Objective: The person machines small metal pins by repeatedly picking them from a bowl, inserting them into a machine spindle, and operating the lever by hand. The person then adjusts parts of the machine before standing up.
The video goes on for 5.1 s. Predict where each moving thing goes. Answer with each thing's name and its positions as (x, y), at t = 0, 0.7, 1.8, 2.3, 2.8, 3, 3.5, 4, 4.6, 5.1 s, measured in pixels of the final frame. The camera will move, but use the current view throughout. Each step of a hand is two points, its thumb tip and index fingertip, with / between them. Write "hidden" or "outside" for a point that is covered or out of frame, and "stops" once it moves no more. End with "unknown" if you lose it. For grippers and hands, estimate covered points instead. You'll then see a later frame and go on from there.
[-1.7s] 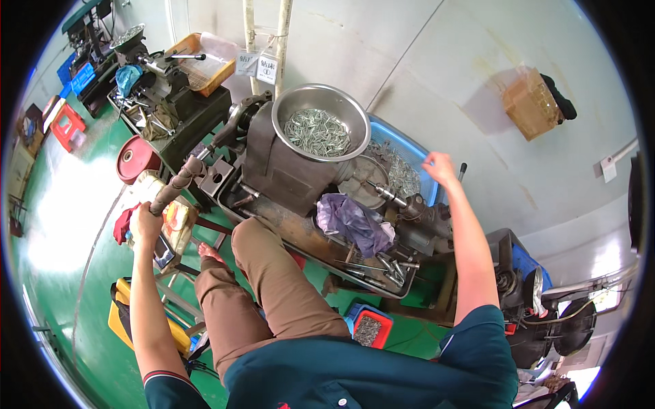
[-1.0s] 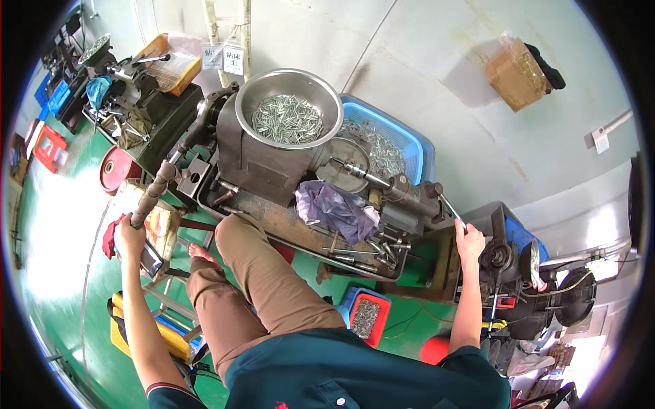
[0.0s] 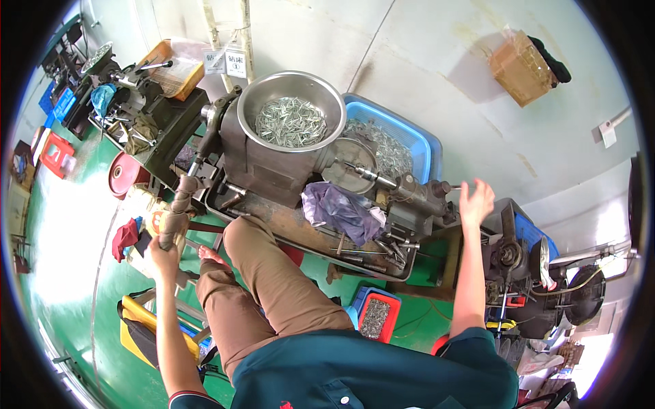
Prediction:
cloth-wrapped long lever: (185, 191) (194, 193) (195, 193) (194, 193) (195, 192) (196, 193) (183, 185) (173, 180) stops
metal feed lever with black grip: (457, 187) (449, 157) (449, 157) (449, 157) (449, 157) (449, 157) (449, 157) (449, 157) (459, 207) (459, 209)
small metal pin: hidden hidden (335, 94) (340, 157) stops
left hand: (170, 243)/(163, 238) (183, 248)/(176, 245) (184, 249)/(177, 245) (183, 249)/(176, 246) (182, 249)/(176, 245) (183, 249)/(176, 245) (160, 234)/(157, 233) (148, 224)/(145, 223) stops
right hand: (466, 184)/(477, 181) (348, 159)/(347, 155) (339, 97)/(342, 95) (345, 161)/(344, 157) (341, 163)/(341, 158) (342, 162)/(345, 156) (341, 160)/(352, 155) (427, 144)/(435, 143) (468, 218)/(477, 231) (467, 220)/(476, 234)

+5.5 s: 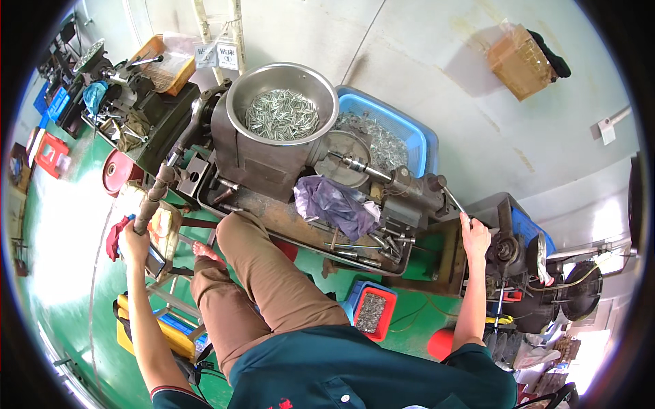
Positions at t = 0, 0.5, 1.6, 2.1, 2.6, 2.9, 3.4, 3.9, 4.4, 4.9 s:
cloth-wrapped long lever: (164, 178) (185, 189) (188, 189) (186, 189) (185, 189) (185, 189) (185, 189) (165, 178) stops
metal feed lever with black grip: (455, 201) (448, 151) (448, 151) (448, 151) (448, 151) (448, 151) (448, 151) (448, 151) (459, 193) (458, 197)
left hand: (142, 229)/(137, 221) (174, 246)/(167, 243) (177, 246)/(169, 240) (175, 246)/(168, 241) (175, 248)/(167, 245) (175, 248)/(167, 244) (175, 246)/(169, 243) (144, 225)/(139, 221) (137, 226)/(134, 221) unknown
right hand: (462, 215)/(471, 229) (354, 154)/(357, 150) (287, 105)/(285, 103) (357, 106)/(359, 106) (336, 161)/(338, 159) (337, 159)/(339, 157) (336, 157)/(336, 154) (368, 138)/(373, 138) (470, 196)/(474, 202) unknown

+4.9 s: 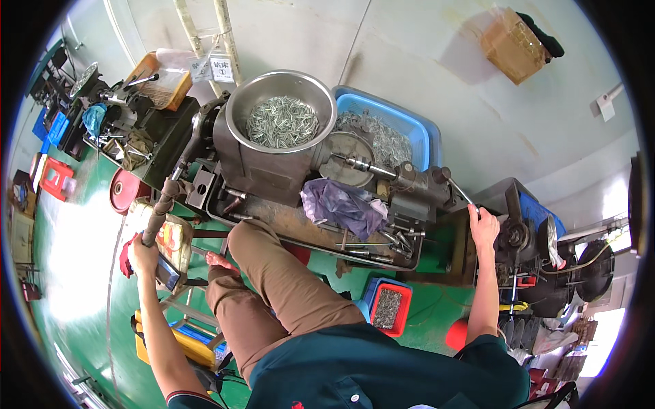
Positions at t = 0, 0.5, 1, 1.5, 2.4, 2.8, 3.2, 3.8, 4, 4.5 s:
cloth-wrapped long lever: (168, 193) (168, 193) (195, 203) (194, 203) (193, 202) (193, 201) (192, 203) (174, 194) (166, 194) (167, 192)
metal feed lever with black grip: (463, 188) (462, 192) (465, 137) (465, 137) (465, 137) (465, 137) (465, 137) (465, 137) (465, 137) (465, 184)

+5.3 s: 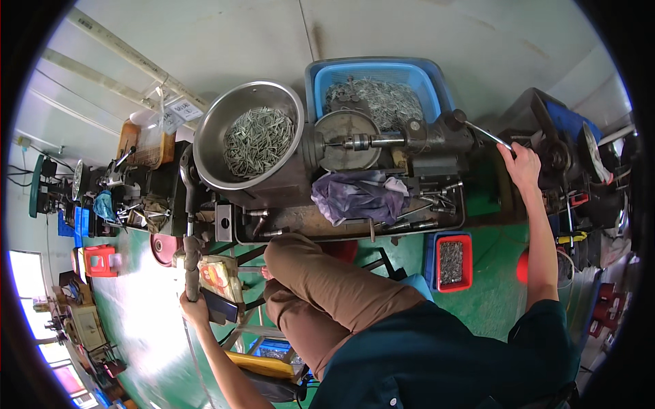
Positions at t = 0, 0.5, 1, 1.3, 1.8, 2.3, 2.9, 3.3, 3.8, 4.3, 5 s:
cloth-wrapped long lever: (191, 247) (193, 247) (215, 248) (216, 248) (210, 249) (216, 247) stops
metal feed lever with black grip: (490, 136) (488, 137) (445, 76) stops
left hand: (198, 294)/(189, 288) (199, 294)/(191, 290) (234, 299)/(227, 301) (234, 298)/(226, 300) (233, 299)/(218, 299) outside unknown
right hand: (501, 146)/(515, 156) (499, 145)/(513, 156) (350, 134)/(352, 128) (330, 148)/(328, 143) (285, 106)/(296, 88) (235, 144)/(249, 126) (250, 137)/(263, 120) (235, 140)/(246, 124) (240, 146)/(249, 129) (271, 129)/(276, 122) (266, 110)/(285, 111)

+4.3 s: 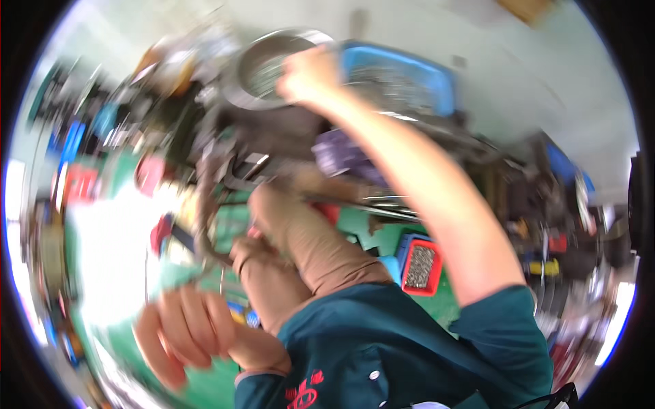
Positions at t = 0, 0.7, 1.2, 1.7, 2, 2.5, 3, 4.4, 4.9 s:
left hand: (187, 390)/(175, 377) (161, 193)/(164, 190) (207, 163)/(213, 167) (220, 151)/(227, 162) (220, 154)/(227, 165) (220, 156)/(226, 167) (220, 155)/(227, 158) (219, 156)/(226, 157) (179, 145)/(176, 140)
right hand: (292, 82)/(298, 79) (295, 63)/(310, 70) (308, 80)/(318, 78) (327, 70)/(331, 72) (329, 78)/(333, 79) (333, 83)/(333, 82) (343, 77)/(343, 76) (327, 77)/(328, 78) (324, 79)/(326, 80)

